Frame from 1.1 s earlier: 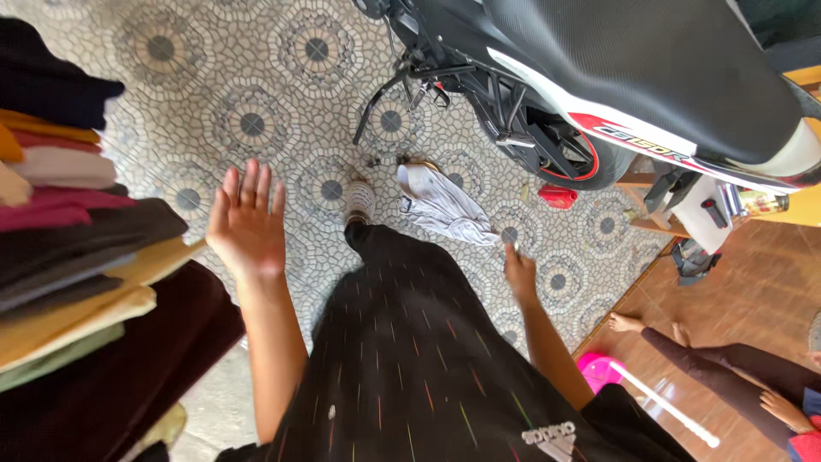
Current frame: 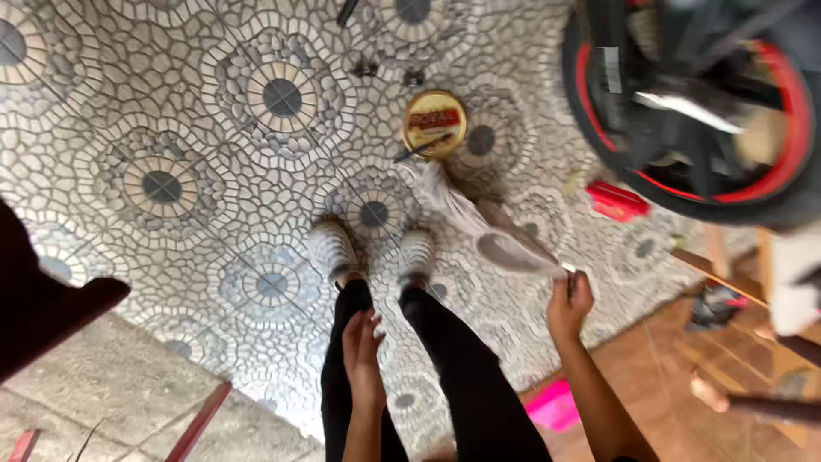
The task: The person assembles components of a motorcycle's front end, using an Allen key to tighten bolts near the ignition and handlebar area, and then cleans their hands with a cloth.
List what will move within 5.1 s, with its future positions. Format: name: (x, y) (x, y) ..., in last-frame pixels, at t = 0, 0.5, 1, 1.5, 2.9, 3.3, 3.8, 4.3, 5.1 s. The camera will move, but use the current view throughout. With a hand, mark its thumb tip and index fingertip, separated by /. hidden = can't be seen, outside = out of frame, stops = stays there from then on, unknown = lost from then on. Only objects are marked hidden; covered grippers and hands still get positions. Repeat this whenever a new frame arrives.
white cloth: (485, 226) (550, 271) (442, 257) (413, 223) (485, 337) (329, 349) (308, 350) (360, 363) (371, 346)
silver Allen key: (571, 281) (603, 288) (594, 261) (638, 165) (665, 334) (343, 358) (341, 376) (336, 380) (474, 312)
left hand: (366, 325)/(361, 309) (323, 263)/(391, 237) (402, 291)/(411, 282) (292, 302)/(290, 291) (132, 329)/(210, 288) outside/(272, 324) (24, 412)/(221, 264) (179, 397)/(348, 270) outside/(430, 355)
right hand: (559, 274)/(560, 268) (594, 302)/(590, 303) (540, 243)/(524, 262) (599, 132)/(568, 139) (691, 299)/(637, 265) (337, 313)/(305, 309) (287, 332)/(293, 307) (327, 330)/(340, 314) (403, 302)/(391, 267)

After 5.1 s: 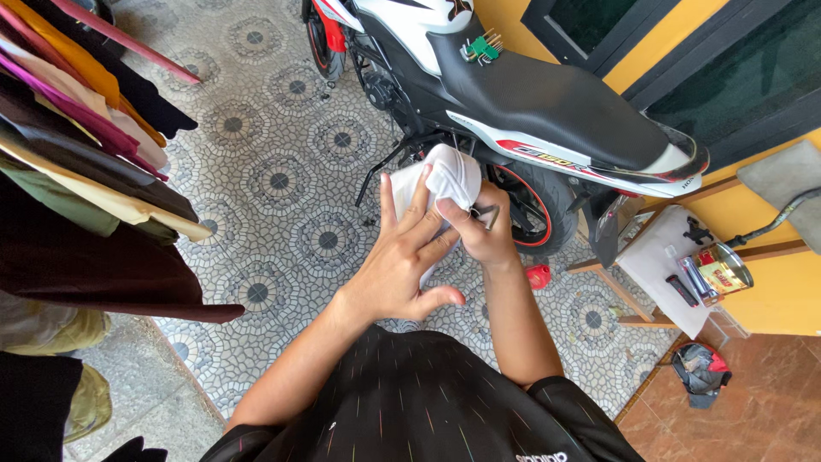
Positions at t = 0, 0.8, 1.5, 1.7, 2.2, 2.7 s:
white cloth: (440, 184) (435, 220) (461, 187) (460, 203) (435, 211) (433, 228)
silver Allen key: (485, 213) (496, 224) (526, 191) (498, 208) (436, 247) (448, 252)
left hand: (465, 304)/(460, 227) (412, 232)/(441, 220) (433, 228)/(424, 214) (414, 206)/(404, 204) (434, 202)/(439, 202) (438, 228)/(444, 221)
right hand: (445, 204)/(439, 187) (470, 212)/(439, 201) (519, 178)/(475, 144) (533, 172)/(508, 145) (425, 235)/(439, 198) (450, 218)/(448, 216)

